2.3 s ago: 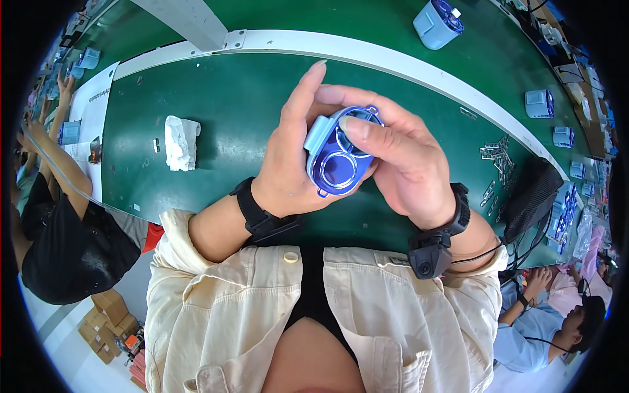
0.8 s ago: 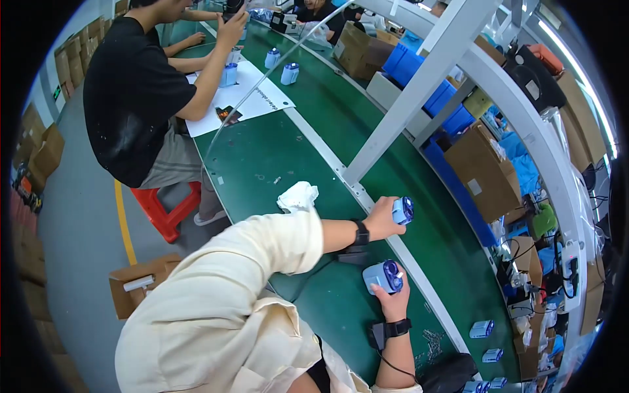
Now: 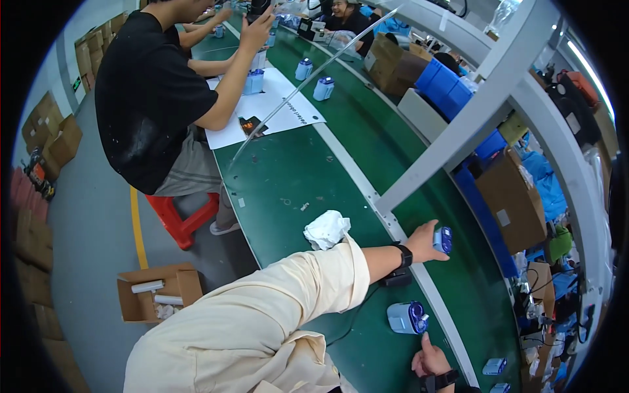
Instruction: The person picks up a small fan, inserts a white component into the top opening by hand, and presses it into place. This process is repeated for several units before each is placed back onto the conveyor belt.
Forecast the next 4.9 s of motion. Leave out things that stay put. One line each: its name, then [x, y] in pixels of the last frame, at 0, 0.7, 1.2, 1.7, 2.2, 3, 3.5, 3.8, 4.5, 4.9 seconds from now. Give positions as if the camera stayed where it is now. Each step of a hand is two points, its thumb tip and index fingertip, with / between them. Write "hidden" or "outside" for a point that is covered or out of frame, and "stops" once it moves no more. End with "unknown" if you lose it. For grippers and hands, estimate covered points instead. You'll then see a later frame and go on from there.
small light-blue fan with purple top: [407, 317] [407, 317] [407, 317] [397, 328] [397, 342] [392, 341] [390, 342] stops
left hand: [444, 258]/[434, 219] [436, 228]/[433, 234] [418, 248]/[424, 233] [375, 349]/[415, 318] [367, 360]/[408, 332] [366, 362]/[408, 332] [372, 353]/[408, 332] [374, 353]/[411, 332] [366, 359]/[403, 330] [368, 359]/[407, 330]
right hand: [424, 335]/[418, 369] [442, 345]/[424, 358] [436, 317]/[450, 296] [383, 343]/[409, 313] [401, 351]/[412, 342] [401, 346]/[411, 339] [396, 351]/[411, 339] [395, 354]/[410, 341] [409, 342]/[414, 326] [397, 339]/[402, 318]

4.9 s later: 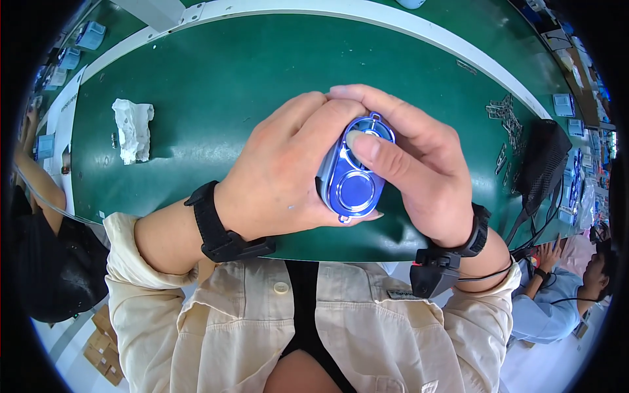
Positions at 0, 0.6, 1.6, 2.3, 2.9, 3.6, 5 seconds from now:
small light-blue fan with purple top: [355, 169] [353, 167] [350, 153] [365, 117] outside outside outside
small light-blue fan with purple top: [90, 35] [90, 35] [90, 35] [90, 35] [90, 35] [90, 35] [76, 78]
left hand: [361, 202]/[369, 110] [359, 202]/[364, 108] [362, 194]/[364, 97] [379, 161]/[370, 74] [371, 87]/[359, 59] [366, 110]/[361, 61] [323, 37]/[287, 8]
right hand: [360, 149]/[337, 96] [372, 150]/[333, 93] [373, 135]/[334, 78] [375, 145]/[361, 57] outside [165, 6]/outside [74, 84]/[67, 84]

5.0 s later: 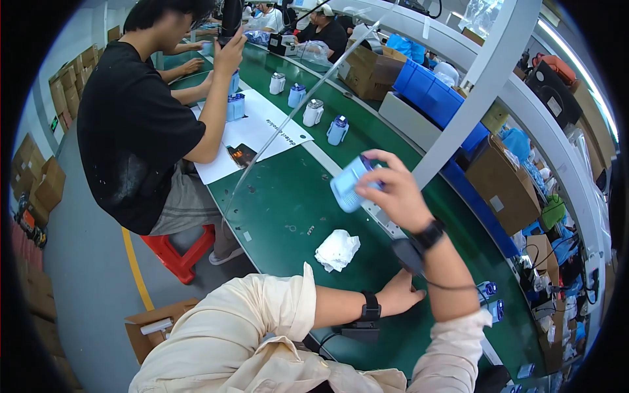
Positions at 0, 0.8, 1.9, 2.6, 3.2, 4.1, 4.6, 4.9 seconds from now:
small light-blue fan with purple top: [356, 183] [423, 330] [427, 323] [426, 321] [428, 321] [419, 328] stops
left hand: [425, 289]/[420, 262] [409, 348]/[433, 320] [411, 332]/[432, 303] [409, 326]/[432, 300] [413, 322]/[434, 300] [397, 344]/[424, 311] [400, 353]/[430, 322] [403, 348]/[433, 319]
right hand: [363, 193]/[362, 186] [429, 351]/[445, 327] [439, 333]/[438, 330] [432, 333]/[441, 324] [435, 331]/[447, 323] [429, 341]/[437, 331] stops

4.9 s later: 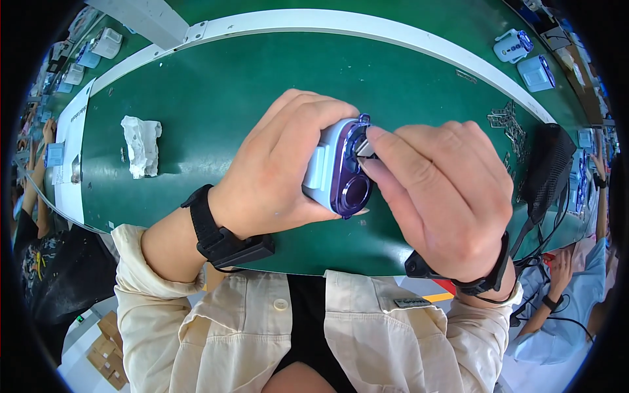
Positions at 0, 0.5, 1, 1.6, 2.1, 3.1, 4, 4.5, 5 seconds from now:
small light-blue fan with purple top: [339, 167] [337, 164] [337, 156] [332, 145] [344, 163] [341, 171] [345, 181] [338, 181] [341, 175]
left hand: [352, 194]/[359, 113] [354, 182]/[350, 110] [352, 184]/[346, 103] [343, 154]/[330, 84] [359, 193]/[346, 109] [359, 201]/[351, 118] [359, 217]/[355, 126] [354, 214]/[352, 119] [354, 214]/[348, 120]
right hand: [385, 164]/[386, 136] [374, 155]/[375, 132] [366, 157]/[365, 120] [353, 147]/[367, 123] [383, 142]/[387, 115] [359, 142]/[351, 101] [362, 147]/[313, 107] [362, 140]/[311, 107] [391, 110]/[312, 105]

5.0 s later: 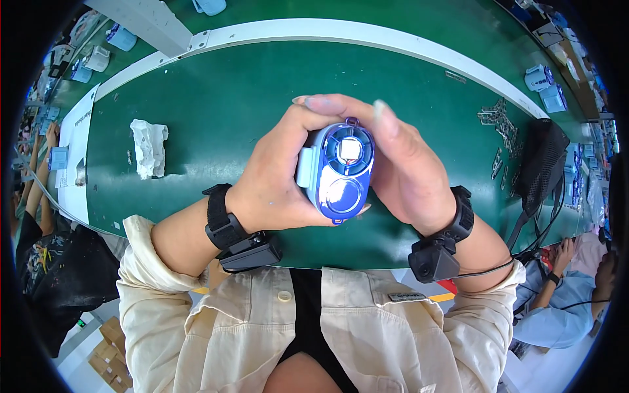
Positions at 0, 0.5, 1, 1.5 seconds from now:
small light-blue fan with purple top: [336, 171] [336, 167] [349, 159] [412, 3]
left hand: [350, 210]/[342, 121] [356, 210]/[345, 122] [367, 201]/[342, 101] [341, 121]/[353, 125]
right hand: [377, 109]/[309, 109] [393, 98]/[313, 100] [354, 123]/[327, 88] outside

